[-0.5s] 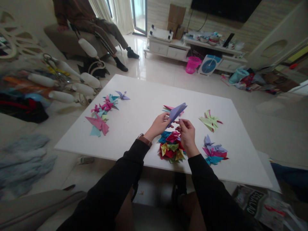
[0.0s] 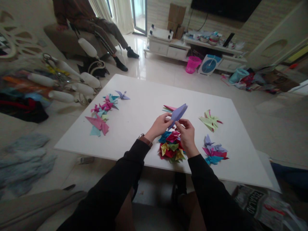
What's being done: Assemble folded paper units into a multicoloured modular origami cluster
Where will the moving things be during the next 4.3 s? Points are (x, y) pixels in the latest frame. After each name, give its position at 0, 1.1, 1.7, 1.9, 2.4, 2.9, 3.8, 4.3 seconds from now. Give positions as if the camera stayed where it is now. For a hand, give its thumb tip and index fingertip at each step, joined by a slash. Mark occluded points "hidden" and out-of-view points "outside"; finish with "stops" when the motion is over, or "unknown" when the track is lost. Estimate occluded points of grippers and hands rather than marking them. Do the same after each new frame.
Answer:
lavender folded paper unit: (178, 114) (178, 114) (179, 113) (179, 114) (182, 116) (184, 117) (188, 119) (183, 120)
left hand: (176, 121)/(175, 119) (171, 118)/(166, 115) (173, 118)/(169, 117) (176, 122)/(173, 120) (176, 124)/(174, 121) (176, 118)/(176, 119) (169, 124)/(167, 121) (161, 119)/(163, 117)
right hand: (176, 122)/(179, 121) (179, 122)/(182, 125) (179, 122)/(182, 124) (178, 122)/(180, 123) (180, 122)/(180, 124) (179, 122)/(180, 124) (187, 120)/(190, 122) (186, 122)/(191, 123)

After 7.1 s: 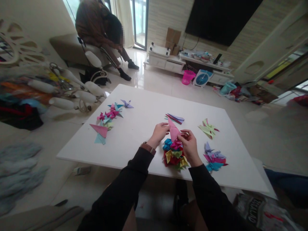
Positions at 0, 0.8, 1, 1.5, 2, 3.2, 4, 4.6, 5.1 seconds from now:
pink folded paper unit: (174, 131) (179, 125) (179, 126) (178, 126) (179, 125) (179, 127) (178, 129) (176, 129) (180, 133)
left hand: (172, 126)/(171, 125) (182, 127)/(178, 125) (182, 127)/(177, 124) (182, 127)/(177, 123) (182, 127)/(178, 124) (181, 126)/(178, 124) (180, 127)/(177, 124) (176, 125)/(175, 125) (178, 130)/(180, 130)
right hand: (178, 135)/(181, 131) (179, 130)/(180, 130) (179, 130)/(179, 130) (180, 130)/(179, 130) (179, 131)/(179, 130) (179, 131)/(179, 130) (181, 130)/(180, 132) stops

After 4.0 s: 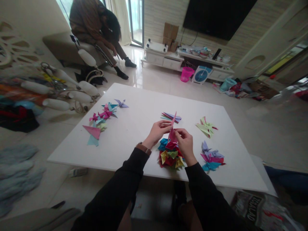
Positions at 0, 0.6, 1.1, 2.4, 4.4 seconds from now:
pink folded paper unit: (172, 130) (171, 129) (174, 133) (171, 131) (175, 117)
left hand: (174, 127)/(171, 124) (170, 125)/(169, 125) (172, 130)/(174, 130) (171, 125)/(168, 123) (154, 124)/(149, 121)
right hand: (175, 131)/(174, 132) (179, 130)/(178, 133) (177, 129)/(177, 131) (172, 134)/(173, 134) (180, 122)/(183, 123)

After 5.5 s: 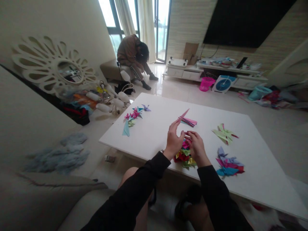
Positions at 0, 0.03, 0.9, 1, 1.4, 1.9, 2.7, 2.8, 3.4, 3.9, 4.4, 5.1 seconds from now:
pink folded paper unit: (181, 118) (185, 121) (202, 132) (202, 132) (201, 129) (198, 134) (197, 134) (197, 134) (196, 130) (195, 133) (196, 135) (198, 131)
left hand: (182, 131)/(181, 121) (186, 132)/(186, 123) (203, 136)/(202, 132) (203, 135)/(202, 130) (203, 134)/(200, 129) (197, 133)/(196, 128) (195, 132)/(193, 131) (195, 132)/(193, 131) (193, 131)/(192, 131) (194, 129)/(192, 127) (196, 130)/(194, 128) (201, 133)/(199, 127)
right hand: (188, 133)/(189, 133) (190, 132)/(190, 132) (202, 132)/(199, 133) (201, 130)/(198, 131) (200, 129)/(197, 130) (200, 130)/(199, 132) (198, 131)/(198, 131) (198, 131)/(198, 132) (197, 132)/(197, 132) (196, 131)/(196, 130) (197, 130)/(197, 131) (199, 129)/(199, 129)

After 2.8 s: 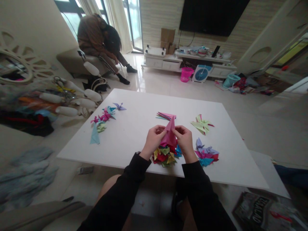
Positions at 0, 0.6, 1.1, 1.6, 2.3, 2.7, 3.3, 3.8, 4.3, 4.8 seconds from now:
left hand: (168, 131)/(167, 129) (167, 129)/(166, 129) (166, 128)/(165, 125) (169, 129)/(167, 126) (173, 133)/(172, 125) (174, 135)/(171, 126) (173, 134)/(171, 125) (169, 130)/(169, 127) (168, 130)/(166, 130) (162, 133)/(163, 133)
right hand: (171, 128)/(172, 129) (171, 131)/(170, 130) (169, 129)/(170, 129) (168, 130)/(170, 129) (170, 128)/(172, 127) (171, 128)/(172, 127) (171, 128)/(171, 128) (172, 127)/(172, 128) (168, 130)/(170, 127) (168, 134)/(169, 131)

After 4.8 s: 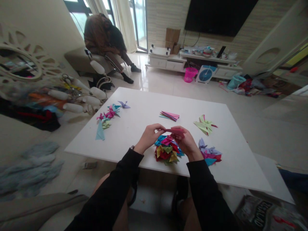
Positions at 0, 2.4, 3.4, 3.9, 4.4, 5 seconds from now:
pink folded paper unit: (176, 132) (173, 116) stops
light blue folded paper unit: (100, 132) (98, 128) (167, 130) (170, 127) (169, 131) (170, 127)
left hand: (166, 131)/(167, 131) (117, 131)/(108, 131) (168, 133)/(162, 129) (171, 125)/(169, 125) (170, 129)/(168, 128) (170, 127)/(168, 125)
right hand: (172, 132)/(173, 129) (164, 135)/(168, 132) (170, 129)/(170, 127) (173, 128)/(173, 126) (168, 130)/(169, 129) (169, 130)/(172, 127)

